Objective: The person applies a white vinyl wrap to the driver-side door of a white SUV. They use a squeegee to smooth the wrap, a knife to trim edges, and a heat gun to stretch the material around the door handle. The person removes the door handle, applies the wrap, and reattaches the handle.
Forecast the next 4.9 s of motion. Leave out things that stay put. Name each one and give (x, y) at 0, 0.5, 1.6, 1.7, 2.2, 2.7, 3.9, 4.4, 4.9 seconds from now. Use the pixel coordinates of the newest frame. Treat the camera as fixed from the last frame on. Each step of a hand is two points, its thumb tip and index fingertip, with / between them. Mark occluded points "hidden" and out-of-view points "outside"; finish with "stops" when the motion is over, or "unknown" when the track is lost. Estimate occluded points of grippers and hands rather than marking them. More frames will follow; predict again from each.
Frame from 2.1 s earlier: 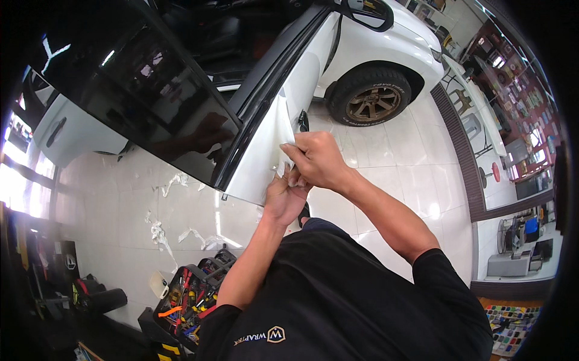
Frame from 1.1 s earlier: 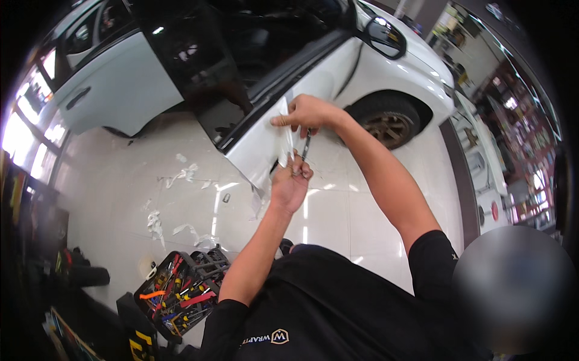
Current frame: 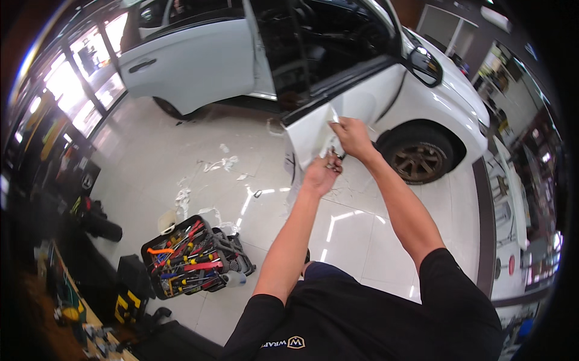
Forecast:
white vinyl wrap piece: (329, 135) (329, 137) (324, 144) (323, 142) (319, 163) (311, 162) (311, 151) (319, 149) (317, 144)
white SUV front door: (344, 104) (346, 102) (340, 102) (338, 100) (329, 112) (323, 80) (324, 99) stops
left hand: (332, 155)/(332, 149) (332, 158)/(334, 153) (323, 167)/(329, 167) (323, 167)/(329, 168) (318, 172)/(325, 175) (311, 165)/(323, 169) (312, 161)/(314, 175) (320, 159)/(325, 169) (318, 157)/(322, 166)
right hand: (331, 123)/(337, 130) (333, 133)/(339, 143) (330, 144)/(335, 153) (330, 140)/(338, 149) (334, 118)/(341, 112) (331, 99)/(317, 85) (312, 87)/(312, 70) (314, 94)/(301, 82) (308, 86)/(318, 76)

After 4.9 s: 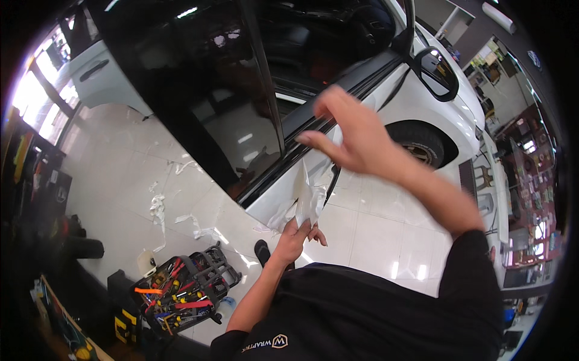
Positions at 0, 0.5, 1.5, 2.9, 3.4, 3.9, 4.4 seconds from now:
white vinyl wrap piece: (308, 199) (304, 207) (318, 230) (306, 238) (303, 248) (305, 270) (300, 272)
white SUV front door: (317, 140) (335, 152) (345, 186) (356, 172) (338, 182) (338, 191) (338, 194)
left hand: (309, 219)/(313, 228) (305, 225)/(311, 224) (318, 247)/(322, 251) (296, 287)/(303, 279) (297, 293)/(305, 289) (299, 295)/(310, 291) (296, 301)/(307, 298)
right hand: (304, 148)/(318, 122) (303, 180)/(305, 181) (324, 216)/(328, 212) (308, 264)/(311, 266) (305, 271)/(307, 274) (311, 274)/(318, 279) (305, 285)/(313, 288)

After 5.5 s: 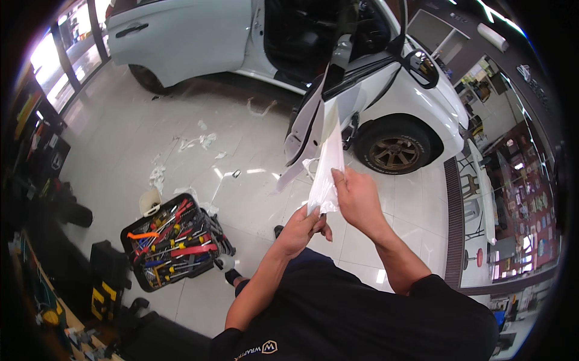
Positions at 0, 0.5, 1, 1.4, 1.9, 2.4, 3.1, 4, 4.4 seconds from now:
white vinyl wrap piece: (327, 170) (324, 171) (321, 178) (317, 184) (314, 159) (319, 159) (284, 206) (176, 269) (185, 231)
white SUV front door: (355, 97) (357, 91) (357, 94) (355, 92) (355, 89) (348, 87) (333, 89) stops
left hand: (319, 208)/(329, 210) (313, 216)/(324, 218) (308, 226)/(320, 226) (301, 234)/(313, 235) (241, 269)/(250, 272) (319, 120)/(333, 139) (294, 176)/(311, 181) (150, 248)/(146, 233) (154, 210)/(168, 206)
right hand: (335, 172)/(340, 185) (332, 182)/(338, 195) (329, 193)/(334, 204) (325, 205)/(328, 216) (307, 207)/(312, 219) (310, 205)/(310, 220) (261, 266)/(266, 270) (230, 260)/(225, 254) (289, 222)/(282, 222)

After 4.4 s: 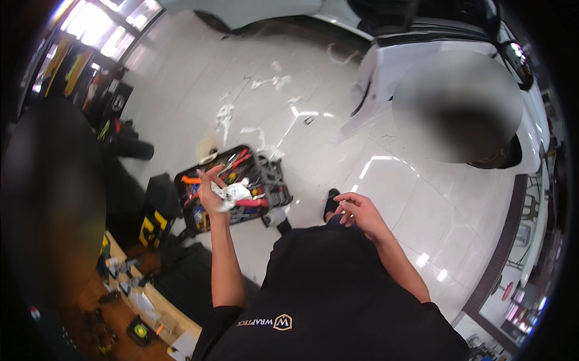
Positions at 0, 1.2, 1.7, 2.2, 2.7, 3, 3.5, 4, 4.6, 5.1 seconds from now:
white vinyl wrap piece: (233, 192) (322, 137) stops
white SUV front door: (421, 50) (400, 64) (410, 70) (411, 71) (411, 70) (410, 71) (412, 70) (413, 68) (417, 68) (418, 66)
left hand: (202, 171)/(219, 165) (363, 43)/(356, 49) (365, 49)/(362, 49) (371, 49)/(367, 49) (372, 47)/(374, 45) (371, 47)/(375, 42) (371, 47)/(377, 39) (372, 45)/(376, 42) (373, 47)/(363, 49) (374, 46)/(362, 49)
right hand: (342, 203)/(336, 200) (377, 58)/(378, 52) (378, 59)/(380, 57) (377, 61)/(379, 60) (377, 59)/(379, 60) (377, 59)/(379, 59) (377, 58)/(380, 58) stops

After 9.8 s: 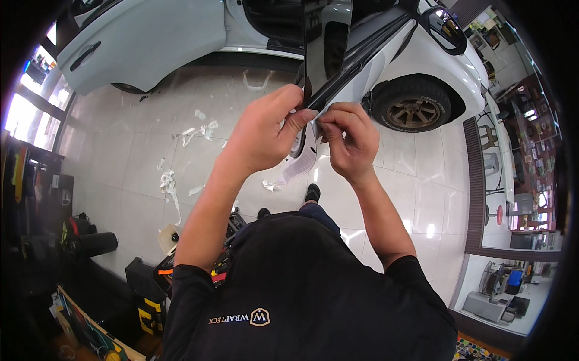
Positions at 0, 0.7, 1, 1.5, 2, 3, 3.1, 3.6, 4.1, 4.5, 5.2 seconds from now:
white SUV front door: (350, 76) (353, 76) (353, 71) (350, 76) (351, 76) (356, 87) stops
left hand: (310, 113)/(295, 110) (307, 116)/(299, 115) (306, 111)/(300, 109) (313, 137)/(319, 118) (302, 124)/(305, 116) (302, 124)/(299, 122) (300, 125)/(299, 123) (298, 123)/(301, 124) (299, 120)/(300, 119) (312, 115)/(312, 113) (310, 135)/(307, 123)
right hand: (325, 123)/(325, 118) (323, 126)/(325, 122) (327, 118)/(330, 114) (332, 118)/(334, 114) (338, 110)/(343, 105) (344, 149)/(344, 145) (346, 150)/(346, 147) (338, 143)/(337, 137) (313, 128)/(311, 120) (315, 123)/(310, 116) (331, 110)/(327, 107)

